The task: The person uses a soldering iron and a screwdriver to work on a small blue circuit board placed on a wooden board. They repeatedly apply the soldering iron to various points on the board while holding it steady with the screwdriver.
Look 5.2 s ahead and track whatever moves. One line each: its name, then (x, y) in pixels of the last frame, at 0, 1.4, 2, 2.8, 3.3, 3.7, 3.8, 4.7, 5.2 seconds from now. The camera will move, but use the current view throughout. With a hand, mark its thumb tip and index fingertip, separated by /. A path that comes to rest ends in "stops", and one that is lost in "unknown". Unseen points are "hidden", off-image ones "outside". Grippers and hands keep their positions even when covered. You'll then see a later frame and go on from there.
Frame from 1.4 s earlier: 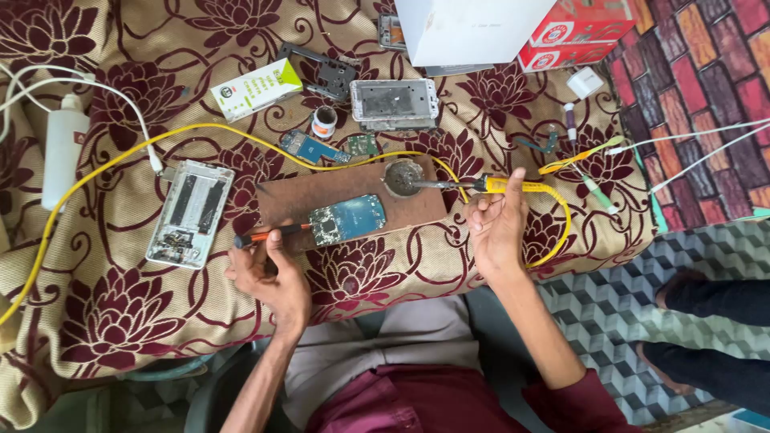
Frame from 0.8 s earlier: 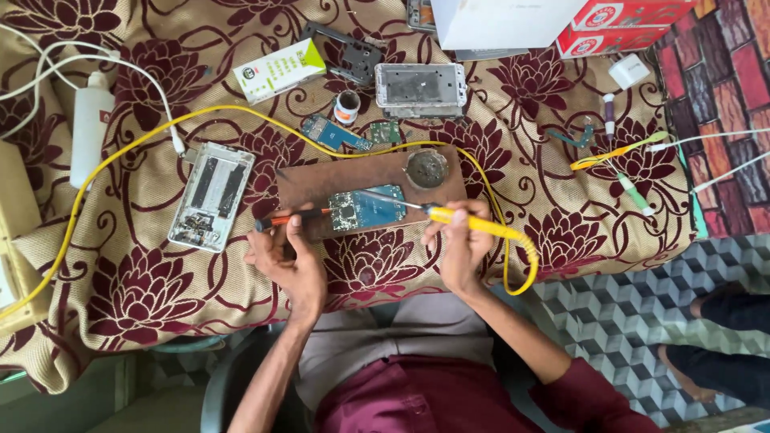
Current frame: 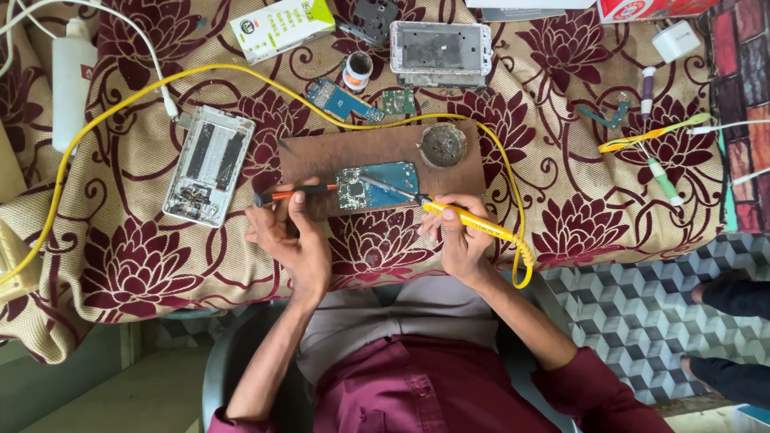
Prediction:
yellow soldering iron: (443, 210) (423, 213) (426, 182) (450, 176) (502, 162) (504, 209) (495, 219) (498, 225) (527, 214)
left hand: (299, 195)/(309, 189) (307, 191)/(310, 181) (302, 195)/(304, 185) (307, 200)/(314, 190) (302, 196)/(306, 186) (293, 196)/(303, 184) (295, 197)/(304, 186) (293, 189)/(290, 182) (292, 189)/(295, 181)
right hand: (448, 211)/(440, 201) (402, 194)/(421, 208) (407, 159)/(426, 187) (446, 164)/(445, 183) (501, 136)/(492, 170) (517, 211)/(511, 199) (505, 223)/(504, 207) (494, 237)/(506, 223) (546, 220)/(541, 207)

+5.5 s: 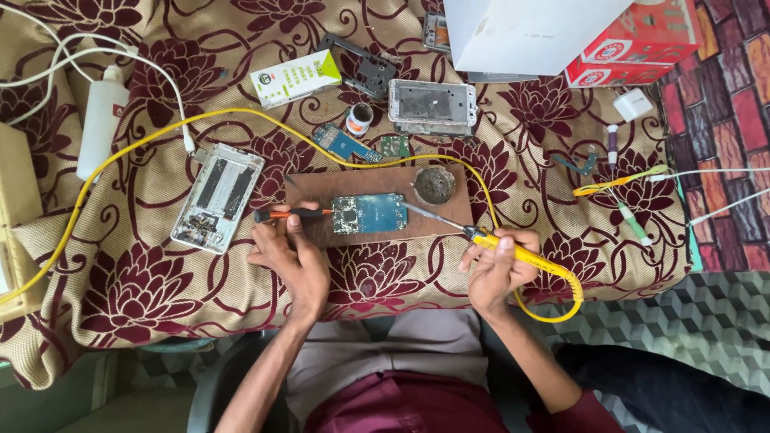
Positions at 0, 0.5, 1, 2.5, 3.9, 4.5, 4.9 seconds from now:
yellow soldering iron: (491, 242) (480, 250) (479, 251) (488, 229) (488, 233) (483, 239) (481, 242)
right hand: (508, 241)/(500, 237) (486, 254)/(489, 246) (488, 255)/(490, 248) (508, 223)/(495, 231) (503, 225)/(496, 231) (496, 237)/(494, 239) (492, 244)/(495, 243)

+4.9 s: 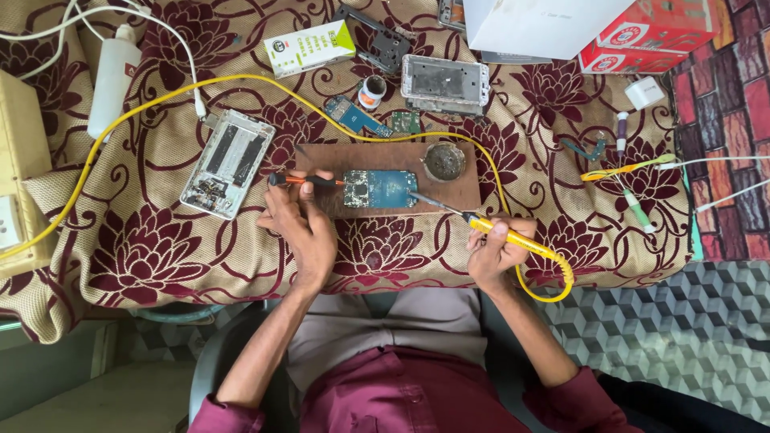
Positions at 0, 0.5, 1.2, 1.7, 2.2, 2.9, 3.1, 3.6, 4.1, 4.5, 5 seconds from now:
yellow soldering iron: (485, 225) (482, 229) (479, 235) (485, 235) (526, 203) (537, 177) (535, 178) (526, 178) (523, 173) (513, 173) (516, 174)
right hand: (497, 226)/(499, 226) (494, 235)/(494, 227) (482, 246)/(489, 235) (492, 239)/(497, 232) (552, 192)/(520, 206) (545, 170)/(535, 189) (549, 166)/(532, 197) (541, 163)/(534, 181) (531, 158)/(531, 178) (519, 157)/(524, 177) (525, 157)/(529, 175)

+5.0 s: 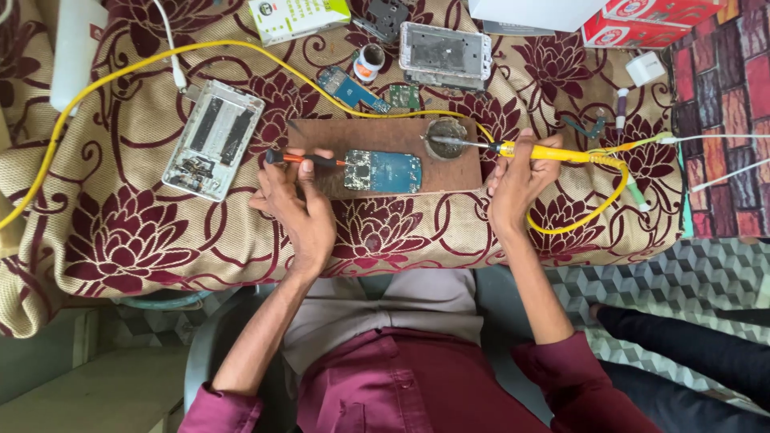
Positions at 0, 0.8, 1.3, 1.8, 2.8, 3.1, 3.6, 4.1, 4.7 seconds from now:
yellow soldering iron: (516, 149) (529, 152) (467, 198) (498, 192) (492, 204) (493, 206) (492, 206) (494, 206) (490, 200)
left hand: (307, 164)/(296, 153) (299, 161)/(296, 149) (297, 161)/(293, 151) (295, 172)/(287, 163) stops
right hand: (526, 131)/(530, 150) (546, 133)/(526, 155) (466, 205)/(479, 190) (513, 191)/(501, 188) (508, 199)/(499, 202) (509, 202)/(500, 203) (508, 202)/(499, 203) (511, 202)/(502, 205) (504, 199)/(497, 202)

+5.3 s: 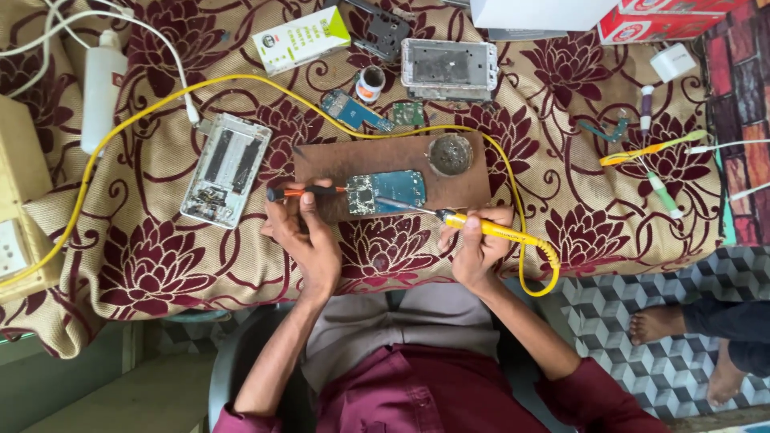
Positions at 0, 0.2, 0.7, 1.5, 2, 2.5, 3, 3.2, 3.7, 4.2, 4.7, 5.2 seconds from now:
yellow soldering iron: (461, 220) (459, 222) (450, 210) (443, 185) (450, 193) (466, 192) (517, 188) (508, 211) (499, 218) stops
right hand: (471, 221)/(473, 216) (469, 223)/(470, 217) (455, 204)/(462, 207) (438, 175)/(449, 184) (446, 176)/(458, 193) (469, 177)/(464, 194) (532, 182)/(513, 178) (515, 215)/(514, 203) (510, 224)/(503, 210) (500, 220)/(502, 206) (514, 219)/(511, 208) (508, 221)/(507, 213)

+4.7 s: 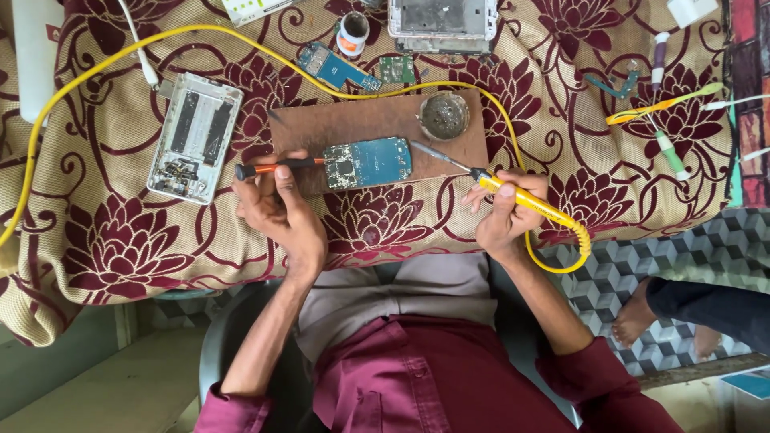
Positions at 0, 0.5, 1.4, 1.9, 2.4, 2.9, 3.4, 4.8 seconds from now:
right hand: (505, 189)/(503, 177) (498, 191)/(498, 182) (511, 176)/(506, 172) stops

